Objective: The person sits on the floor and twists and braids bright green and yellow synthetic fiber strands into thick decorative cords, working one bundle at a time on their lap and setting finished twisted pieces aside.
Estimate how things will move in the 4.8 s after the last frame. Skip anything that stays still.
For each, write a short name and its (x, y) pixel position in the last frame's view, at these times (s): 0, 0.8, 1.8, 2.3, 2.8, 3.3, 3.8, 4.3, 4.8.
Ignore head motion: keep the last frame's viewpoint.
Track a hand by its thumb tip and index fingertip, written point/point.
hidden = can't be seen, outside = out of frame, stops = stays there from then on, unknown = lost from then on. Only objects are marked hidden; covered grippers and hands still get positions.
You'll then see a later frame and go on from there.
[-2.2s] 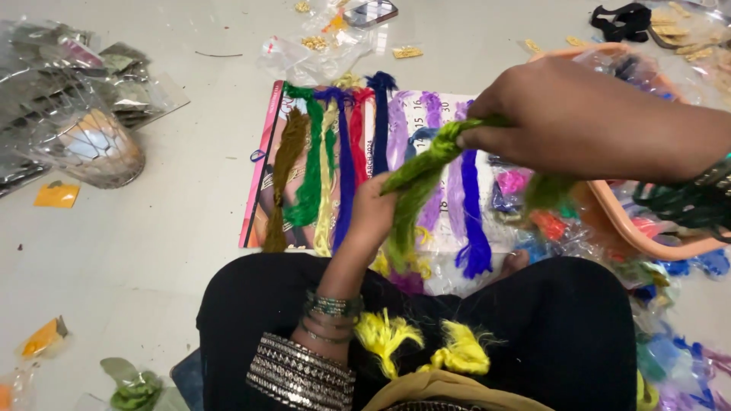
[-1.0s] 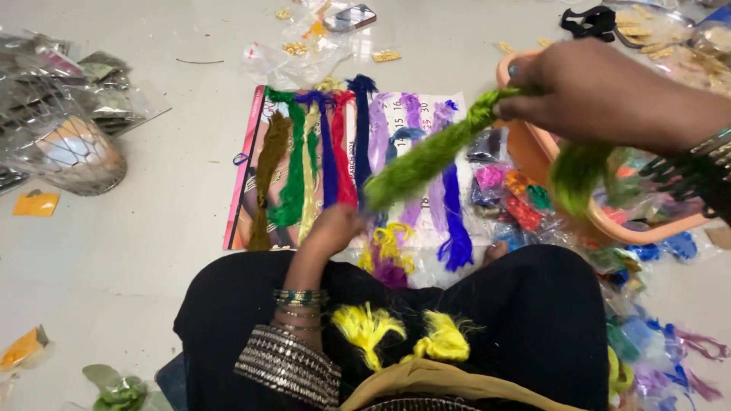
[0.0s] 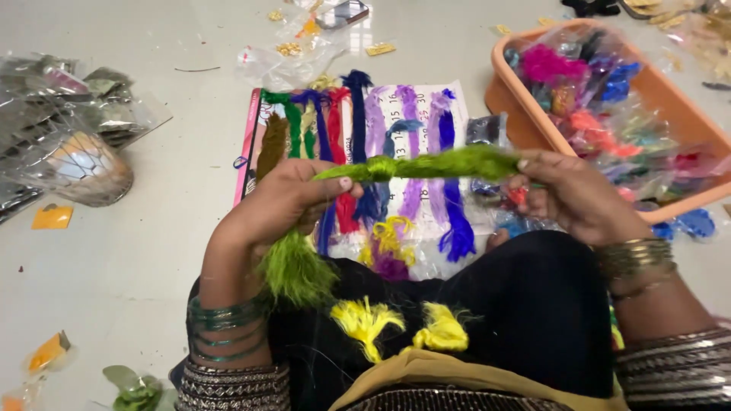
lime green knotted fiber bundle: (383, 169) (389, 177) (310, 168) (153, 205) (181, 140) (217, 200) stops
left hand: (346, 179)/(358, 194) (378, 167)/(368, 178) (286, 162)/(285, 171) (147, 209)/(151, 219) (183, 153)/(184, 166) (203, 277)/(185, 262) (200, 210)/(187, 196) (391, 220)/(387, 205) (385, 253)/(381, 249)
right hand: (531, 163)/(507, 158) (406, 231)/(395, 163) (368, 201)/(350, 204) (388, 227)/(383, 224) (394, 230)/(391, 224) (394, 230)/(392, 221) (455, 177)/(456, 163) (524, 211)/(528, 203) (480, 224)/(494, 233)

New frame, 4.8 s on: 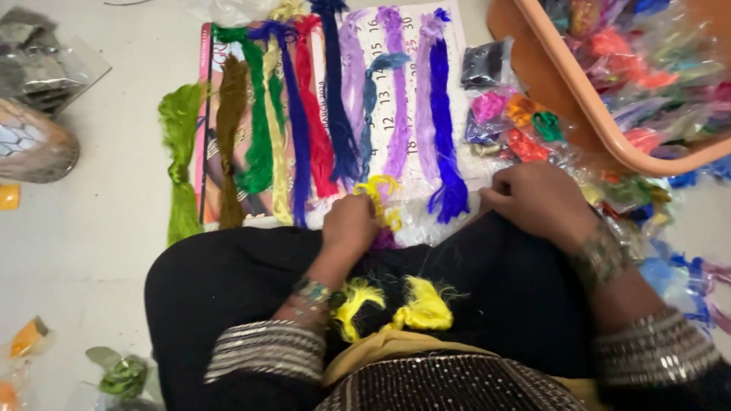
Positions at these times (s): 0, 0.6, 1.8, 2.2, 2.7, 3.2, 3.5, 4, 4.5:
frayed yellow fiber bundle: (379, 200) (381, 188) (453, 161) (438, 149) (514, 64) outside (493, 47) (378, 163) (375, 188)
dark magenta fiber bundle: (383, 237) (337, 192) (382, 204) (461, 253) (398, 205) (411, 243) (390, 240) stops
left hand: (376, 220)/(372, 215) (329, 168)/(349, 169) (349, 190)/(361, 183) (434, 199)/(411, 140) (389, 213)/(392, 209) (380, 218)/(380, 215) (343, 210)/(331, 207) (289, 143)/(298, 108) (390, 188)/(399, 179)
right hand: (483, 189)/(499, 197) (478, 193)/(495, 196) (496, 105)/(475, 103) (437, 109)/(426, 102) outside outside outside (362, 85)/(353, 69) (392, 53)/(369, 55)

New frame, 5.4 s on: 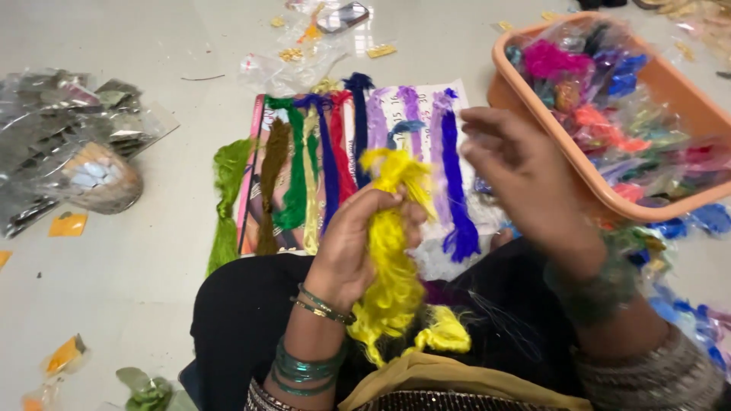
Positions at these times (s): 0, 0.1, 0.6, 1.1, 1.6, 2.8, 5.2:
frayed yellow fiber bundle: (388, 245) (394, 239) (344, 183) (326, 191) (363, 180) (310, 232) (337, 220)
left hand: (393, 190)/(409, 199) (384, 177)/(402, 180) (245, 133)/(272, 139) (314, 146)/(322, 153) (345, 130)/(360, 126) (271, 197)/(284, 192) (310, 175)/(322, 175)
right hand: (460, 159)/(454, 127) (469, 157)/(459, 129) (426, 220)/(403, 208) (482, 173)/(465, 165) (414, 220)/(405, 171) (444, 309)/(412, 289) (579, 196)/(552, 164)

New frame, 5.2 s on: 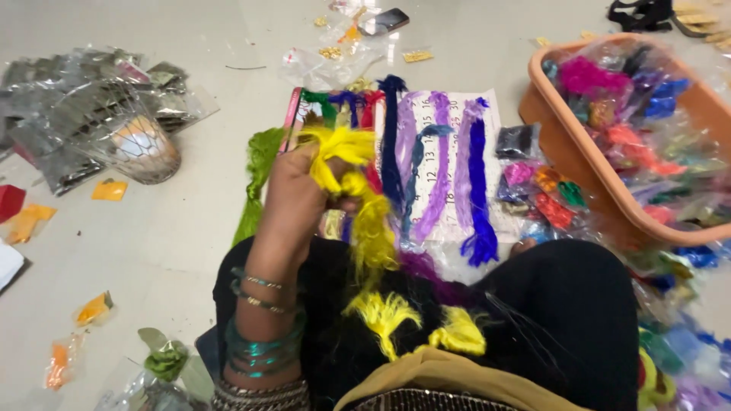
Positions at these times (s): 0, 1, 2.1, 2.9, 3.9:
frayed yellow fiber bundle: (365, 205) (323, 171) (361, 179) (328, 187) (314, 191)
left hand: (345, 160)/(356, 161) (299, 138)/(312, 139) (332, 141)/(342, 139) (283, 136)/(293, 132) (257, 134)/(267, 132)
right hand: (608, 203)/(582, 171) (406, 175)/(395, 172) (398, 152)/(383, 155) (404, 178)/(396, 177) (431, 161)/(424, 167)

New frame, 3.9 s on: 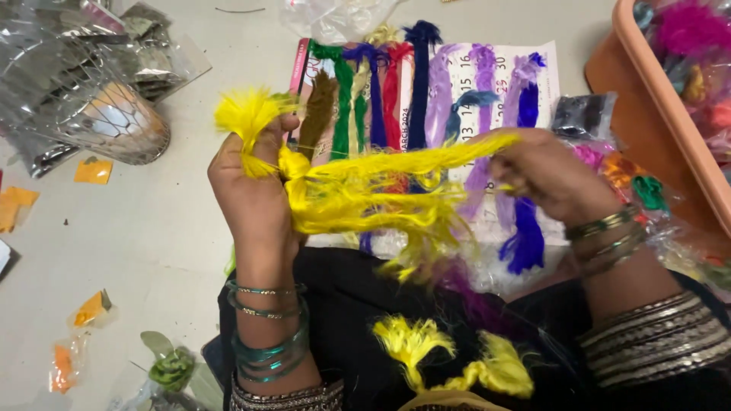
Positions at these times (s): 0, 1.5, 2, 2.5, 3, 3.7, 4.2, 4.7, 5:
frayed yellow fiber bundle: (348, 192) (368, 197) (338, 209) (390, 212) (378, 204) (353, 197) (340, 188) (364, 193) (355, 185)
left hand: (274, 124)/(288, 120) (348, 138)/(357, 119) (294, 123)/(304, 116) (370, 146)/(366, 154) (325, 131)/(342, 121) (275, 118)/(289, 120) (244, 115)/(263, 120) (291, 120)/(317, 126) (302, 128)/(319, 121)
right hand: (498, 147)/(487, 156) (438, 180)/(420, 178) (528, 132)/(522, 125) (419, 195)/(415, 191) (426, 189)/(417, 181) (409, 259)/(398, 180) (410, 232)/(409, 161) (402, 213)/(437, 143) (423, 211)/(445, 152)

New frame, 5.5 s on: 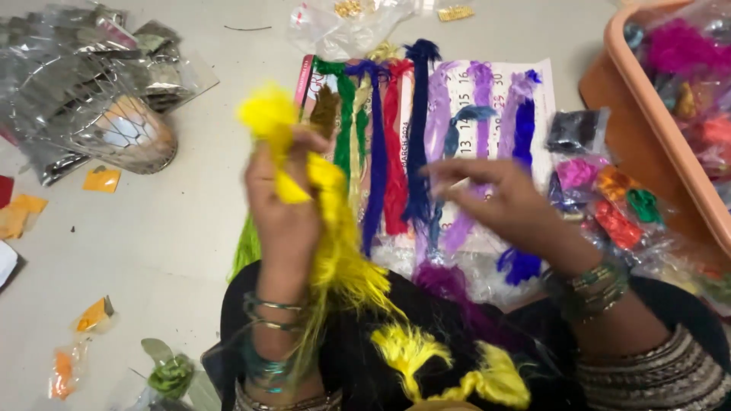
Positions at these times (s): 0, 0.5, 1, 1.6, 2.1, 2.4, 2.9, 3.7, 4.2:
frayed yellow fiber bundle: (329, 211) (367, 200) (379, 215) (372, 224) (379, 209) (368, 214) (325, 205) (356, 218) (344, 205)
left hand: (298, 141)/(312, 140) (314, 150)/(317, 134) (292, 132)/(321, 145) (334, 136)/(350, 146) (350, 143)/(366, 158) (305, 130)/(329, 144) (253, 129)/(283, 136) (307, 132)/(324, 145) (279, 134)/(297, 145)
right hand: (435, 204)/(423, 182) (434, 177)/(408, 177) (443, 170)/(426, 171) (392, 216)/(378, 198) (461, 151)/(437, 149) (443, 191)/(441, 208) (545, 118)/(533, 118) (447, 186)/(454, 200) (480, 180)/(481, 173)

